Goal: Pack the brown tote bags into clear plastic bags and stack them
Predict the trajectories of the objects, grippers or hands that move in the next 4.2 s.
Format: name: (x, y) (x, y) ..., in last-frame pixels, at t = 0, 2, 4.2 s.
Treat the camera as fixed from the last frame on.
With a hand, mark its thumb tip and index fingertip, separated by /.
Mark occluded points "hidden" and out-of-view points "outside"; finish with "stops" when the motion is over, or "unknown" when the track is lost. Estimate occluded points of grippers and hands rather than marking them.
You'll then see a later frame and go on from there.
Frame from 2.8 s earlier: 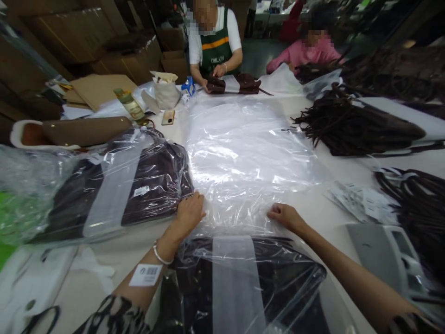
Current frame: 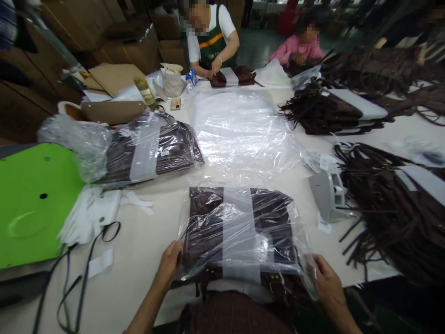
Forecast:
clear plastic bag: (240, 232) (225, 233) (220, 250)
left hand: (183, 241)/(182, 253) (160, 267)/(161, 264) (175, 272)/(162, 259)
right hand: (305, 258)/(302, 263) (276, 286)/(279, 288) outside

